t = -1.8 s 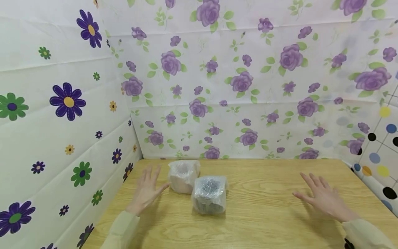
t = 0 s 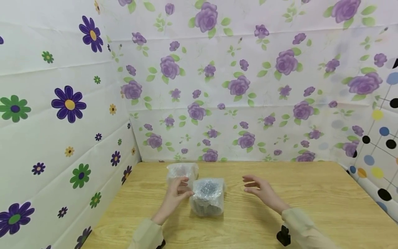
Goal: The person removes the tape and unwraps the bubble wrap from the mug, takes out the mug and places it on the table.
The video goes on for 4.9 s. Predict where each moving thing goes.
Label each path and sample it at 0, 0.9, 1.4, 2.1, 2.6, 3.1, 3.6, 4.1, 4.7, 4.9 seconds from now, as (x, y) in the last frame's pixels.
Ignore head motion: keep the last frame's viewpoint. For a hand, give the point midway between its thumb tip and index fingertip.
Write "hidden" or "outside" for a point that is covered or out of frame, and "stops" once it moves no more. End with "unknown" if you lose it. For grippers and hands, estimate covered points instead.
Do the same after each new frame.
dark blue mug: (208, 197) (208, 197) (208, 197) (209, 196) (210, 197) (211, 196) (215, 194) (223, 191) (232, 190) (234, 190)
clear bubble wrap sheet: (208, 198) (208, 198) (208, 198) (209, 197) (210, 198) (211, 197) (216, 194) (224, 192) (233, 190) (235, 190)
left hand: (189, 184) (193, 191) (195, 192) (196, 191) (196, 190) (196, 186) (201, 183) (209, 181) (217, 179) (220, 178)
right hand: (240, 181) (225, 180) (221, 180) (219, 181) (220, 182) (224, 185) (228, 183) (236, 183) (245, 182) (248, 182)

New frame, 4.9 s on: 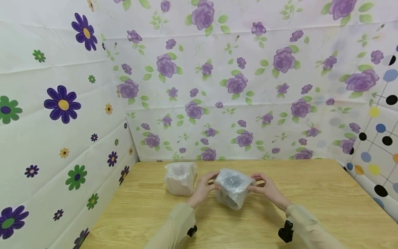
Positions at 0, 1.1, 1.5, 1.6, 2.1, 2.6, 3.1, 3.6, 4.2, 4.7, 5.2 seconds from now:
left hand: (219, 177) (225, 178) (225, 178) (224, 178) (224, 179) (224, 178) (224, 179) (224, 179) (218, 182) (220, 192) (224, 195)
right hand: (246, 181) (252, 182) (252, 182) (252, 182) (253, 182) (255, 178) (246, 176) (243, 177) stops

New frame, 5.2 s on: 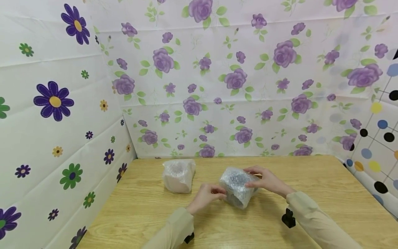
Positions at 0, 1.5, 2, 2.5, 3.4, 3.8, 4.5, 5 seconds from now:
left hand: (223, 193) (224, 195) (222, 194) (222, 188) (219, 180) (216, 177) (220, 174) (226, 176)

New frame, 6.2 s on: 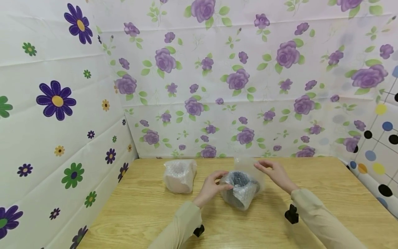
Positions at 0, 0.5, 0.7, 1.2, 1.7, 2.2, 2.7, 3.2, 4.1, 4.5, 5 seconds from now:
right hand: (252, 163) (260, 157) (261, 157) (263, 159) (264, 159) (265, 161) (256, 169) (252, 175) (247, 182) stops

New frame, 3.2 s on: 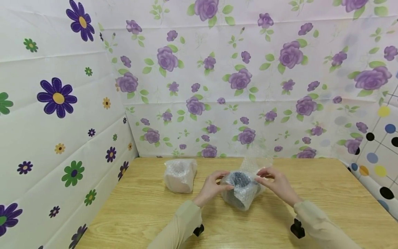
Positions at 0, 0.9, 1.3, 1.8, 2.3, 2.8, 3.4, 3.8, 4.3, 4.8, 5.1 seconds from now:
left hand: (228, 177) (229, 177) (228, 177) (229, 177) (226, 172) (218, 166) (209, 165) (208, 167) (209, 165) stops
right hand: (253, 176) (248, 182) (247, 183) (246, 185) stops

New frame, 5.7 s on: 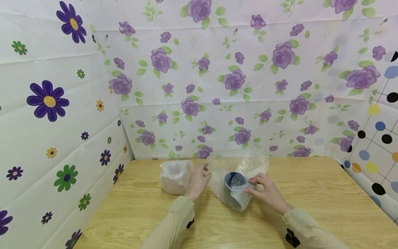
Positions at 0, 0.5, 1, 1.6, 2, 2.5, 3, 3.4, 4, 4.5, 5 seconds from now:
clear bubble wrap sheet: (238, 180) (238, 180) (238, 180) (238, 181) (237, 181) (238, 181) (237, 181) (237, 181) (237, 181) (241, 184) (245, 187)
left hand: (207, 167) (214, 169) (221, 172) (224, 176) stops
right hand: (243, 187) (243, 187) (243, 187) (243, 187) (243, 186) (244, 182) (241, 176) (237, 173) (237, 172) (250, 176) (259, 179)

